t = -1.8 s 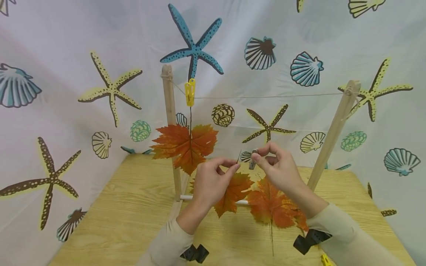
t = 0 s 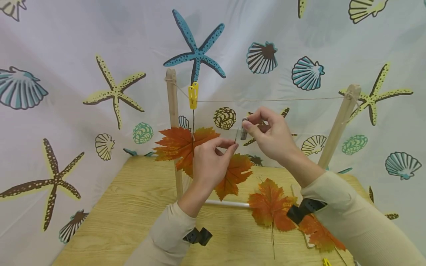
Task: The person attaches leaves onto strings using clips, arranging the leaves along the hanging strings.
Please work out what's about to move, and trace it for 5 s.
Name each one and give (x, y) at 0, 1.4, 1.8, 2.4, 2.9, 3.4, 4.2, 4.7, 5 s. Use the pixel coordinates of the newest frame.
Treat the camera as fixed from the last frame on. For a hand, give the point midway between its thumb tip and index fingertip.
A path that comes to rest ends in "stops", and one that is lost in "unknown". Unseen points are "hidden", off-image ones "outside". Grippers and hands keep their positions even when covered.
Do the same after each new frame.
orange maple leaf: (231, 172) (233, 157) (231, 153) (232, 150) (231, 146) (229, 147) (224, 151) (220, 154) (220, 153)
gray clothespin: (244, 129) (236, 104) (233, 99) (233, 94) (230, 91) (230, 99) (231, 106) stops
left hand: (224, 142) (222, 124) (221, 120) (221, 116) (219, 112) (218, 113) (217, 120) (214, 123) (211, 124)
right hand: (231, 125) (222, 101) (219, 96) (219, 91) (217, 89) (216, 95) (216, 103) (221, 107) (225, 106)

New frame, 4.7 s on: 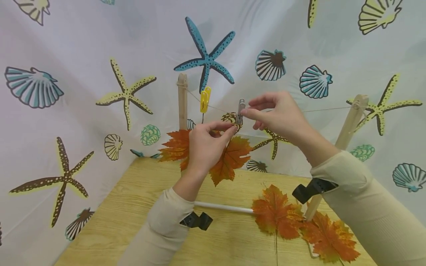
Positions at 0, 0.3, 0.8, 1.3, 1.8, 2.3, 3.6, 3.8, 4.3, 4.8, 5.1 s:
left hand: (222, 127) (220, 128) (212, 133) (206, 140) (207, 149) (209, 153) (224, 168) (225, 170) (228, 175) (232, 181) (233, 184)
right hand: (231, 112) (234, 111) (242, 119) (246, 128) (246, 135) (245, 144) (243, 166) (244, 168) (244, 175) (246, 182) (246, 186)

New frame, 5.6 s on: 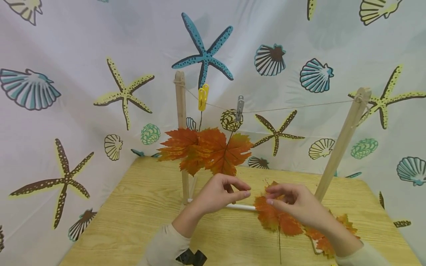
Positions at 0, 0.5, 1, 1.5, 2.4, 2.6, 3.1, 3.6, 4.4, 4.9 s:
left hand: (236, 186) (238, 190) (243, 195) (242, 201) (245, 213) (246, 214) (249, 221) (255, 231) (262, 236) (266, 236)
right hand: (250, 190) (254, 195) (257, 201) (259, 206) (260, 216) (261, 217) (269, 223) (276, 232) (292, 246) (305, 253)

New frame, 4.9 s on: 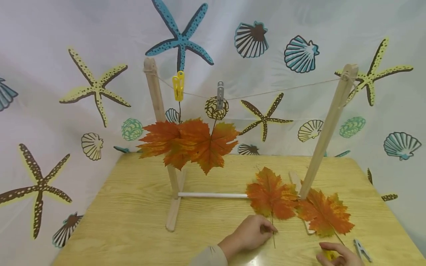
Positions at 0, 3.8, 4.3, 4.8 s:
orange maple leaf: (272, 194) (238, 210) (235, 212) (233, 214)
yellow clothespin: (329, 256) hidden (322, 241) (316, 239)
left hand: (258, 224) (262, 207) (261, 206) (259, 202)

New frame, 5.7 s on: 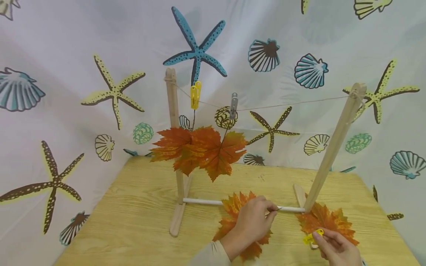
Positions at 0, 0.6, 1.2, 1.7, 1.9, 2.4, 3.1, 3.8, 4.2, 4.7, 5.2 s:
orange maple leaf: (241, 224) (242, 214) (243, 207) (245, 203) (246, 203) (249, 200) (254, 187) (253, 175) (253, 165) (257, 160) (258, 155)
yellow clothespin: (313, 236) (307, 224) (303, 210) (294, 201) (295, 194) (292, 180) (289, 147) (282, 129) (278, 116) (275, 104) (273, 98)
left hand: (261, 204) (258, 192) (258, 184) (258, 177) (257, 174) (257, 166) (258, 152) (255, 142) (252, 134) (252, 126) (251, 120)
right hand: (296, 219) (291, 208) (284, 196) (275, 188) (274, 183) (273, 171) (269, 144) (265, 126) (261, 116) (257, 105) (255, 98)

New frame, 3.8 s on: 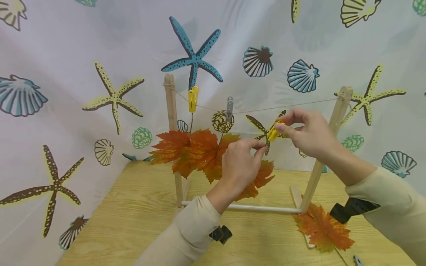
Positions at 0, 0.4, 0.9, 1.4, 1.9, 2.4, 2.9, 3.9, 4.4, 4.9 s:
orange maple leaf: (248, 175) (248, 166) (252, 161) (253, 155) (250, 159) (250, 164) stops
yellow clothespin: (276, 131) (272, 119) (268, 107) (266, 101) (264, 105) (264, 111) stops
left hand: (250, 144) (247, 136) (247, 128) (246, 123) (244, 129) (244, 134) (241, 136) (239, 153) (239, 161) (241, 170)
right hand: (259, 128) (255, 118) (251, 108) (249, 102) (246, 103) (246, 110) (251, 114) (265, 132) (263, 145) (262, 158)

